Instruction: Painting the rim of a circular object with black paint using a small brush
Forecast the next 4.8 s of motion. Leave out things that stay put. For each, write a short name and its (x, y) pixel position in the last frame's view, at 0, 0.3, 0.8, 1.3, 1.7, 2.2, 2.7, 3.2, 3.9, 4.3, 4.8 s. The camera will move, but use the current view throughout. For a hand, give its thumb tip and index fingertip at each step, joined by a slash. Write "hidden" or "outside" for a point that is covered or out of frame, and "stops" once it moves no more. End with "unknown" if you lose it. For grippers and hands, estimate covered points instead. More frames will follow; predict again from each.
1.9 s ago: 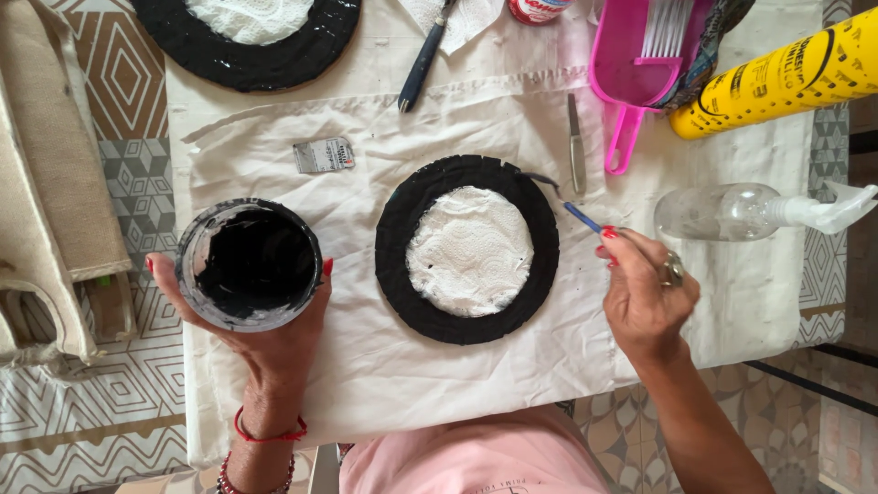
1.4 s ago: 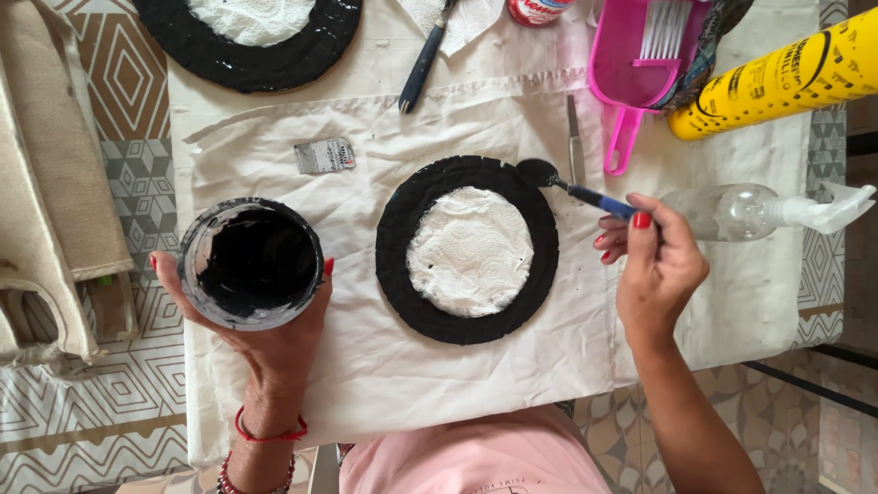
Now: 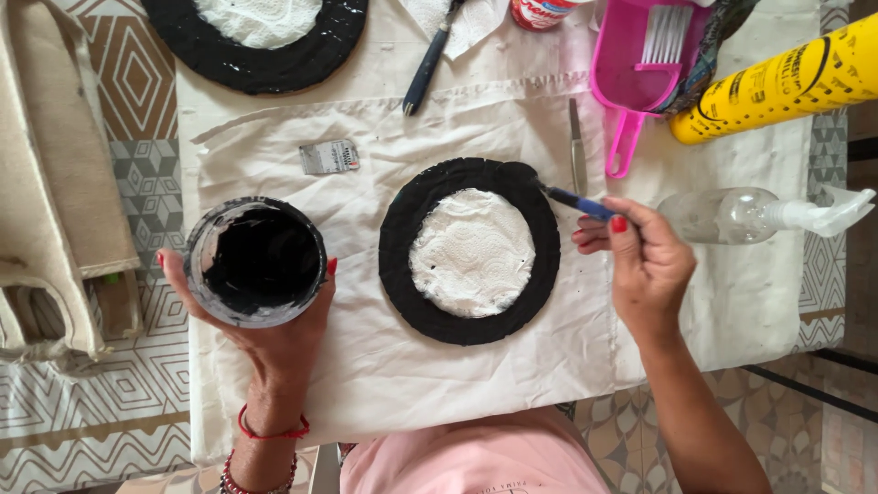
plastic cup of black paint: (255, 262) (290, 273) (310, 274) (295, 283) (291, 273) (276, 267) (259, 264) (264, 265) stops
blue-handled spoon: (569, 199) (569, 207) (317, 290) (333, 298) (395, 273) (561, 199) (550, 191) (547, 183) (533, 176) (563, 194) (532, 194)
left hand: (329, 260)/(169, 269) (195, 277)/(254, 224) (291, 283)/(272, 240) (286, 284)/(222, 280) (288, 270)/(206, 279) (325, 257)/(148, 281) (323, 261)/(154, 284) (319, 262)/(148, 294) (321, 255)/(152, 281) stops
right hand: (615, 218)/(606, 202) (617, 238)/(620, 216) (351, 314)/(333, 303) (362, 305)/(341, 299) (457, 268)/(432, 260) (626, 219)/(614, 205) (602, 213)/(591, 202) (601, 203)/(589, 193) (586, 188)/(576, 180) (621, 213)/(610, 202) (585, 211)/(574, 200)

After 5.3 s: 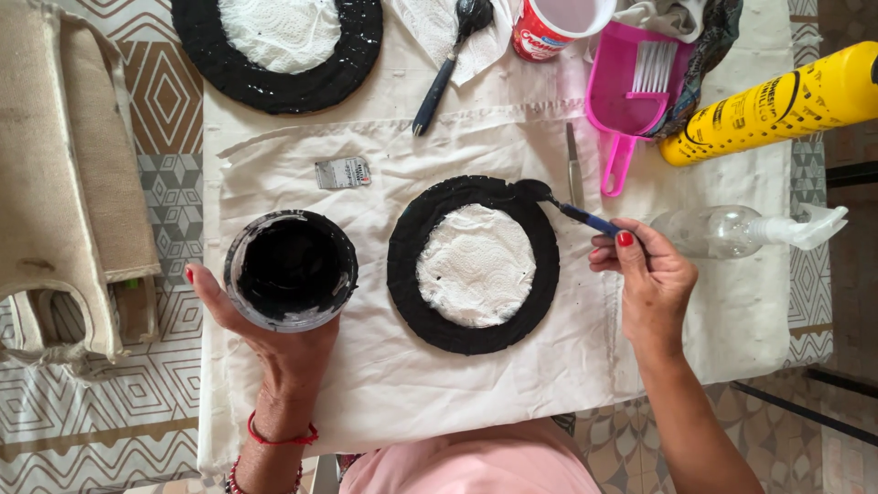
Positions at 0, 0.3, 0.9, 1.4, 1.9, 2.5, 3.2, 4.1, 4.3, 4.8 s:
blue-handled spoon: (571, 210) (549, 195) (540, 191) (501, 186) (543, 186) (540, 191) (538, 190) (509, 192) (514, 190) (568, 204)
right hand: (624, 232)/(614, 222) (600, 213)/(591, 203) (594, 207)/(584, 199) (557, 195)/(544, 189) (598, 200)/(588, 191) (595, 207)/(583, 200) (591, 210)/(580, 201) (563, 207)/(551, 199) (569, 207)/(556, 199) (621, 226)/(611, 216)

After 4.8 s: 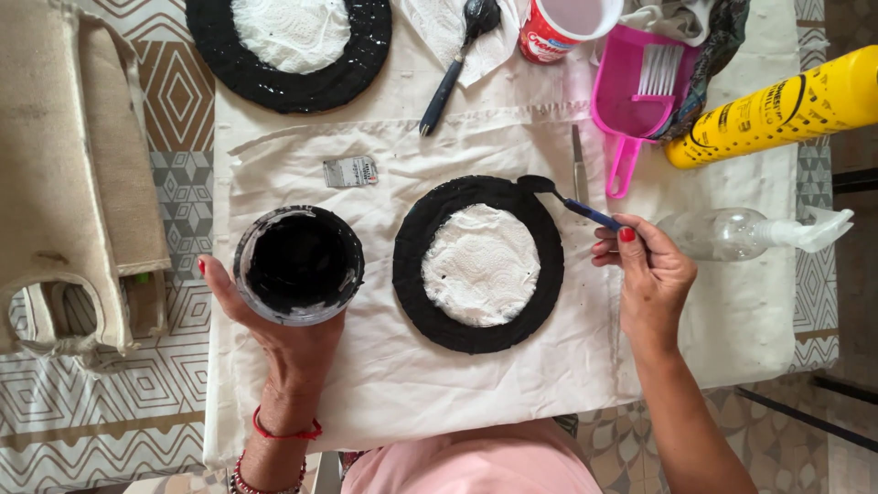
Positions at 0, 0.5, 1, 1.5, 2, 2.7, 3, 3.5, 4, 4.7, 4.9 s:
plastic cup of black paint: (299, 265) (298, 265) (285, 262) (298, 259) (297, 255) (299, 256) (298, 258) (294, 261) (286, 263) (276, 266) (272, 265)
blue-handled spoon: (573, 206) (558, 201) (520, 208) (488, 235) (452, 248) (473, 224) (509, 211) (500, 206) (513, 212) (573, 217) (563, 210)
left hand: (351, 272)/(216, 273) (351, 275)/(218, 273) (345, 269)/(211, 273) (345, 271)/(209, 276) (344, 266)/(211, 272) (344, 268)/(206, 270) (339, 269)/(196, 270) stops
right hand: (626, 228)/(617, 218) (609, 226)/(599, 216) (563, 240)/(559, 225) (522, 271)/(518, 252) (496, 289)/(486, 276) (527, 234)/(518, 225) (566, 220)/(555, 214) (557, 217)/(550, 209) (569, 226)/(561, 217) (630, 236)/(620, 223) (618, 226)/(606, 214)

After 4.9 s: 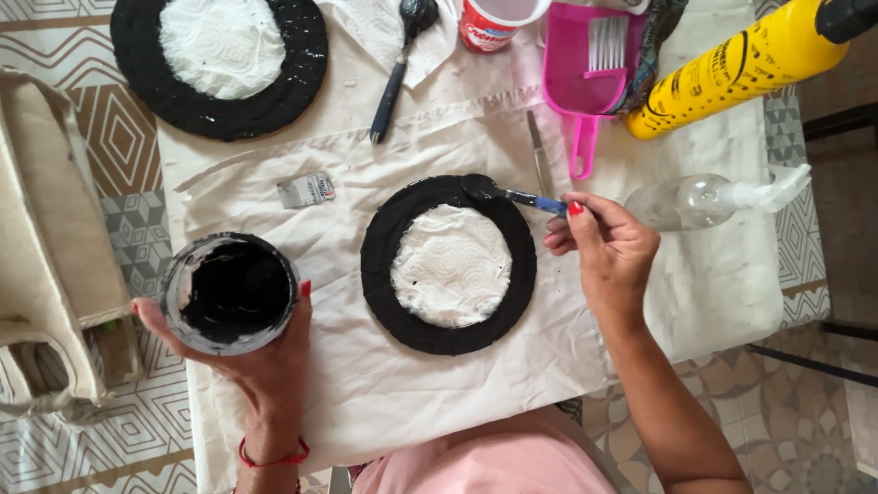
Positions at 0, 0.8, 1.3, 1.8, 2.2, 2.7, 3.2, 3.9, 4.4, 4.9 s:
plastic cup of black paint: (230, 294) (219, 286) (222, 282) (218, 283) (218, 280) (217, 271) (222, 269) (236, 263) (250, 254) (243, 260)
blue-handled spoon: (520, 198) (601, 256) (575, 264) (589, 284) (577, 313) (510, 371) (526, 358) (459, 345) (414, 305) (446, 318)
left hand: (302, 288)/(144, 315) (299, 278)/(139, 315) (295, 277)/(148, 314) (298, 275)/(144, 318) (300, 276)/(141, 311) (292, 271)/(137, 308) (296, 273)/(139, 304) (298, 271)/(140, 299) (304, 274)/(156, 287) (299, 274)/(147, 297)
right hand: (575, 206)/(564, 195) (657, 279)/(646, 270) (625, 283)/(614, 271) (641, 306)/(630, 295) (628, 334)/(617, 322) (564, 393)/(556, 379) (576, 376)/(573, 360) (510, 353)/(503, 337) (463, 305)/(459, 293) (498, 309)/(485, 300)

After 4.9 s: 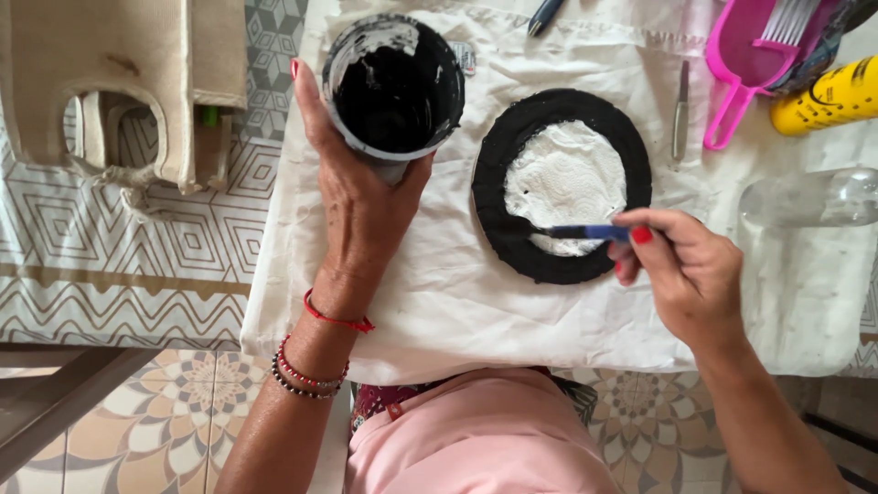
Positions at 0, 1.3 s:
blue-handled spoon: (567, 232) (630, 121)
right hand: (636, 233)/(619, 223) (697, 129)/(682, 120)

